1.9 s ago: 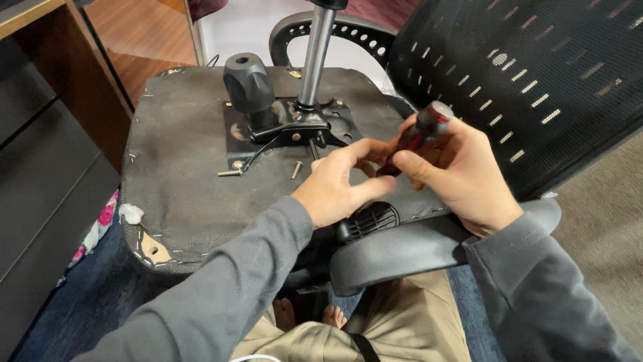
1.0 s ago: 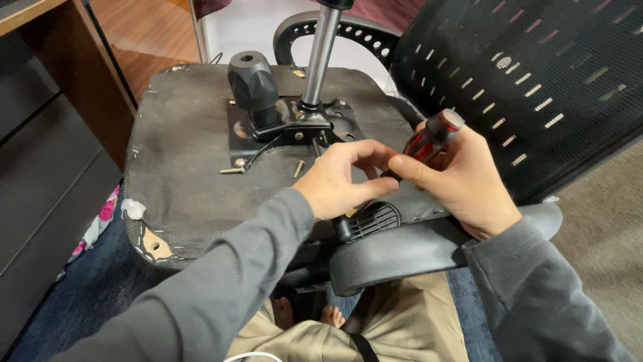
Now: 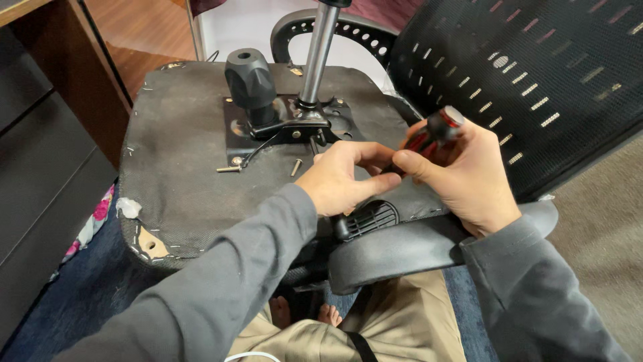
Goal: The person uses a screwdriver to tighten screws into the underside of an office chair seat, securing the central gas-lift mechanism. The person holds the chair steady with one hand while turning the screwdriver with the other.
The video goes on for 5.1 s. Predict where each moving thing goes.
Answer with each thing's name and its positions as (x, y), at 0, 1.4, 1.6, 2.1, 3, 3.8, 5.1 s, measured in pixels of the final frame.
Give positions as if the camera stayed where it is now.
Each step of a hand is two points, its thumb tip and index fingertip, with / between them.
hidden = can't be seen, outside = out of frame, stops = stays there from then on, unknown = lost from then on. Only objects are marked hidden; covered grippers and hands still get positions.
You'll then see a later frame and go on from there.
red and black screwdriver: (412, 155) (398, 154) (404, 158) (409, 157) (400, 150) (410, 159) (402, 156)
left hand: (390, 182)/(392, 165) (383, 171)/(392, 161) (389, 185)/(394, 166) (389, 177)/(397, 158) (389, 179)/(393, 155) (389, 187)/(389, 169) (390, 188)/(389, 164)
right hand: (398, 157)/(407, 137) (404, 159)/(404, 127) (397, 158)/(404, 131) (405, 150)/(408, 124) (404, 160)/(399, 127) (401, 168)/(398, 138) (398, 168)/(393, 139)

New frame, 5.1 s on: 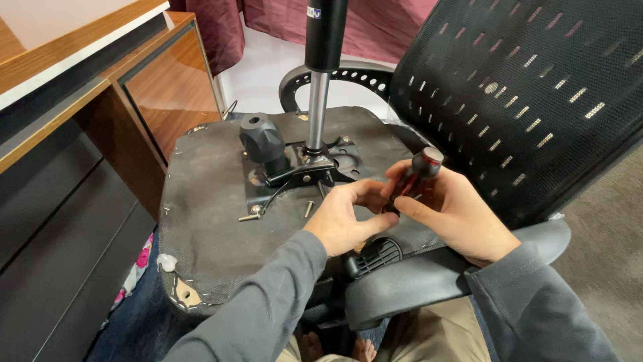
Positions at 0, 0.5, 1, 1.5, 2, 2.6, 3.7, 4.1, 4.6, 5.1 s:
right hand: (397, 206)/(391, 179) (398, 203)/(397, 175) (399, 203)/(396, 175) (403, 198)/(399, 174) (400, 196)/(399, 170) (402, 200)/(397, 173) (403, 201)/(398, 167) (401, 201)/(397, 170) (401, 196)/(398, 165) (399, 199)/(397, 172)

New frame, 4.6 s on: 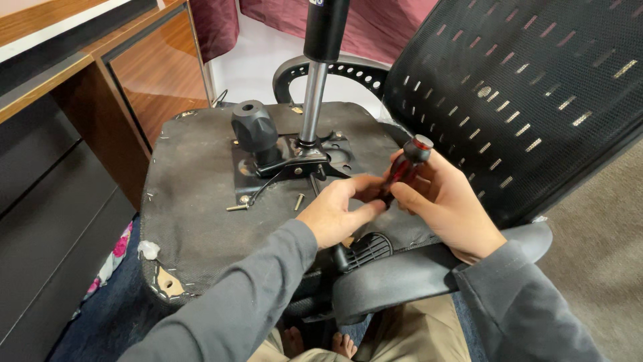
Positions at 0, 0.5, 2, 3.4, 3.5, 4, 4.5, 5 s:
red and black screwdriver: (395, 182) (397, 188) (403, 196) (393, 185) (397, 184) (401, 189) (393, 185) (394, 185)

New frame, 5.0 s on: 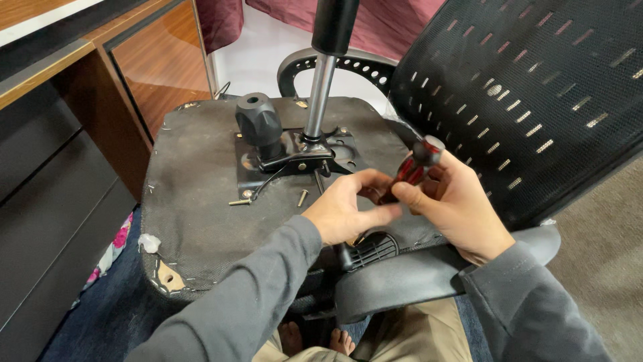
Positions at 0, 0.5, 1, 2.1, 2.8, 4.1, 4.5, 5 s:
left hand: (392, 211)/(392, 191) (389, 207)/(391, 193) (392, 198)/(397, 182) (388, 207)/(391, 181) (385, 209)/(382, 186) (387, 203)/(381, 185) (392, 207)/(379, 176) (388, 210)/(376, 184)
right hand: (400, 189)/(401, 160) (400, 190)/(400, 162) (401, 189)/(400, 161) (395, 183)/(393, 161) (399, 184)/(397, 159) (392, 178)/(391, 156) (393, 185)/(389, 153) (395, 176)/(396, 151)

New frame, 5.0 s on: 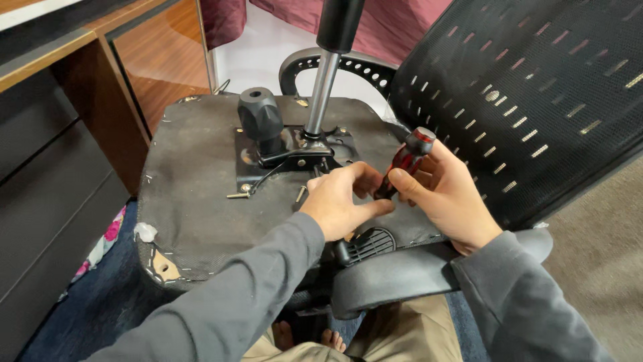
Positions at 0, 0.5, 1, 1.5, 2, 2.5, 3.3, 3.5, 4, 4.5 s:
left hand: (386, 209)/(374, 183) (387, 203)/(377, 169) (387, 202)/(377, 178) (385, 203)/(385, 179) (391, 203)/(388, 184) (386, 202)/(380, 183) (394, 205)/(382, 189) (394, 207)/(381, 190) (391, 206)/(377, 193) (386, 202)/(381, 187)

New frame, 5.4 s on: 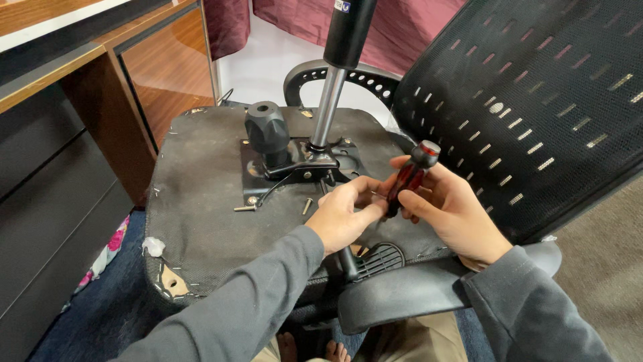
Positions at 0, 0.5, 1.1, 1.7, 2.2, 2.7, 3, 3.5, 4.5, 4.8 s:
left hand: (389, 208)/(386, 193) (392, 215)/(385, 198) (390, 211)/(390, 196) (391, 217)/(387, 198) (388, 215)/(384, 195) (387, 209)/(389, 196) (390, 221)/(388, 204) stops

